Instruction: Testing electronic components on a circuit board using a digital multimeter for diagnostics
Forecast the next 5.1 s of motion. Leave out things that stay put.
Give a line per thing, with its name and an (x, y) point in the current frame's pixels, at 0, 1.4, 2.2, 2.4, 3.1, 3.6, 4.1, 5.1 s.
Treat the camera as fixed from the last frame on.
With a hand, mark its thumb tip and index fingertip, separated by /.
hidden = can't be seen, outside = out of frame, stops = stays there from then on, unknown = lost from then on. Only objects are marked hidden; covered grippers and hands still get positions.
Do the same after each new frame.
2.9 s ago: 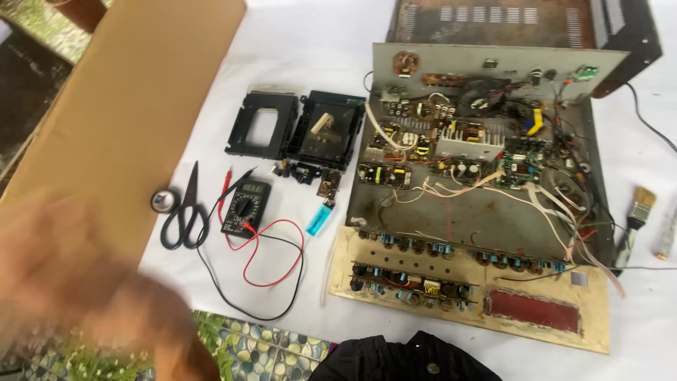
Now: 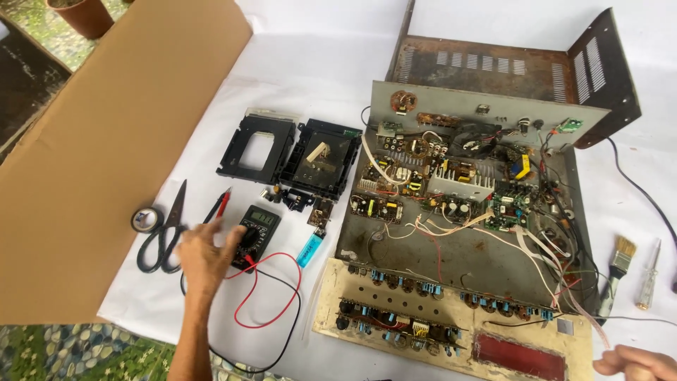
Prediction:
red multimeter probe: (223, 205) (415, 309) (403, 318) (459, 341) (587, 372) (463, 232) (461, 230) (449, 223)
black multimeter probe: (214, 210) (422, 349) (361, 309) (334, 274) (346, 259) (386, 221) stops
left hand: (243, 230)/(223, 220) (400, 331)/(403, 324) (354, 330)/(358, 302) (319, 292)/(327, 275) (329, 266)/(342, 257) (371, 224)/(380, 223) (374, 225)/(384, 224) (376, 222)/(384, 220)

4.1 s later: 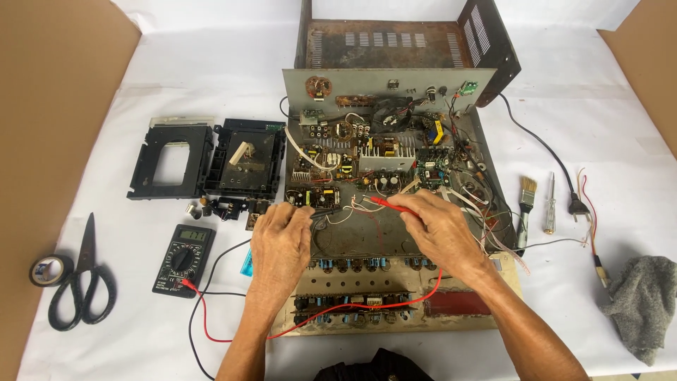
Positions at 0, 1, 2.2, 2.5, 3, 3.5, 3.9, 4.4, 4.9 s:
red multimeter probe: (389, 204) (378, 199) (377, 202) stops
right hand: (406, 214)/(387, 199) (395, 203)/(381, 195) (393, 208)/(379, 201) stops

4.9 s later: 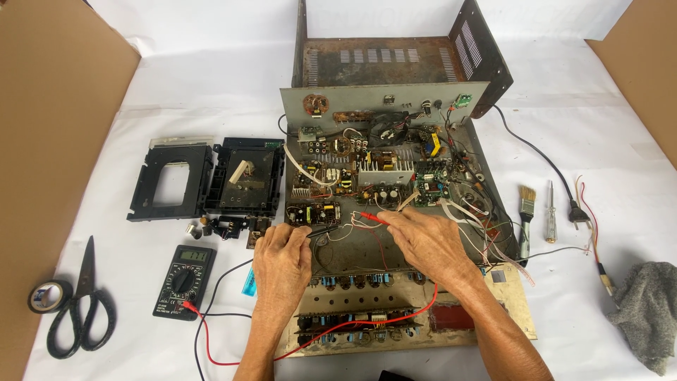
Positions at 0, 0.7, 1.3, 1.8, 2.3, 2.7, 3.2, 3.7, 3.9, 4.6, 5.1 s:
red multimeter probe: (374, 218) (375, 219) (376, 219) (371, 219) (371, 219) (372, 218) (372, 218) (394, 209) (409, 228) (428, 259) (423, 257)
right hand: (395, 224)/(381, 215) (394, 227)/(377, 215) (395, 225)/(379, 215) (391, 223)/(379, 216) (391, 224)/(379, 217) (392, 228)/(375, 215) (392, 227)/(377, 216) (413, 220)/(398, 206) (427, 236)/(416, 225) (444, 262)/(442, 262) (439, 261)/(438, 260)

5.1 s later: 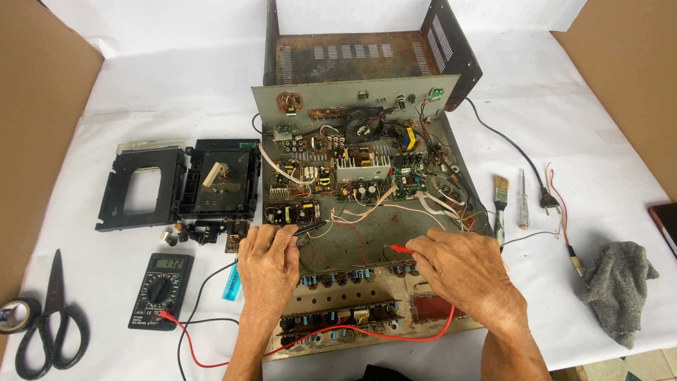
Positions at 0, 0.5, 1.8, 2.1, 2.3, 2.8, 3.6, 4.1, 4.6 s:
red multimeter probe: (403, 250) (398, 252) (349, 217) (350, 219) (351, 220) (348, 224) (348, 232) (341, 226) (342, 233)
black multimeter probe: (308, 229) (304, 226) (308, 223) (311, 223) (311, 223) (315, 226) (316, 230) (318, 231) (320, 235)
left hand: (288, 238)/(294, 230) (286, 236)/(289, 227) (293, 233)/(298, 228) (296, 234)/(300, 228) (295, 234)/(298, 229) (297, 240)/(300, 233) (300, 239)/(301, 233) stops
right hand: (418, 253)/(418, 252) (417, 253)/(414, 257) (363, 222)/(360, 219) (364, 222)/(361, 221) (364, 224)/(361, 222) (362, 228)/(362, 226) (364, 235)/(363, 236) (354, 227)/(353, 228) (354, 236)/(356, 237)

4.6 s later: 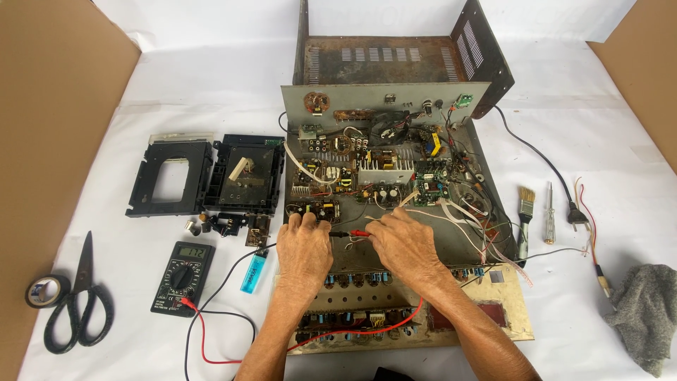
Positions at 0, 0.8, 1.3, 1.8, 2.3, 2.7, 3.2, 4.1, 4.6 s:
red multimeter probe: (361, 233) (363, 235) (363, 235) (363, 235) (364, 236) (364, 236) (364, 236) (382, 217) (382, 222)
right hand: (373, 237)/(375, 238) (376, 238)/(377, 240) (377, 239)/(378, 240) (375, 239)/(377, 241) (376, 238)/(377, 241) (377, 239)/(378, 242) (376, 239)/(377, 242) (394, 220)/(392, 221) (394, 225)/(395, 226)

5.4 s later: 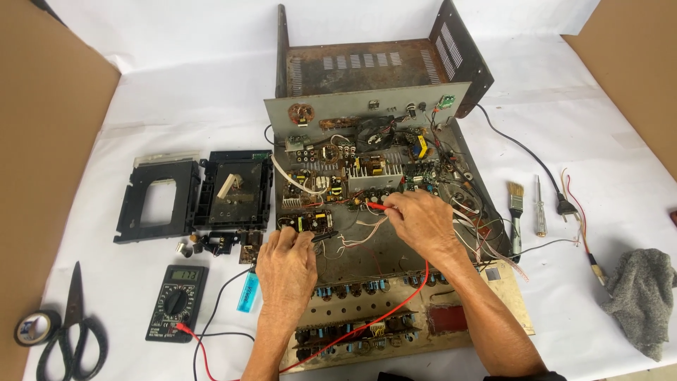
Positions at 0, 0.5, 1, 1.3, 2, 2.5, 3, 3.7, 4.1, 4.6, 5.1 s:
red multimeter probe: (379, 206) (375, 201) (376, 203) (375, 203) (385, 194) (402, 193) (402, 197) (405, 193) (385, 195) (368, 194) (356, 192)
right hand: (390, 209)/(389, 209) (389, 201)/(386, 205) (387, 203)/(385, 205) (387, 203)/(386, 206) (401, 196)/(393, 194) (414, 194)/(409, 194) (414, 196)/(408, 197) (420, 193)/(412, 194) (401, 192)/(394, 198) (382, 195)/(380, 196) (370, 192)/(368, 195)

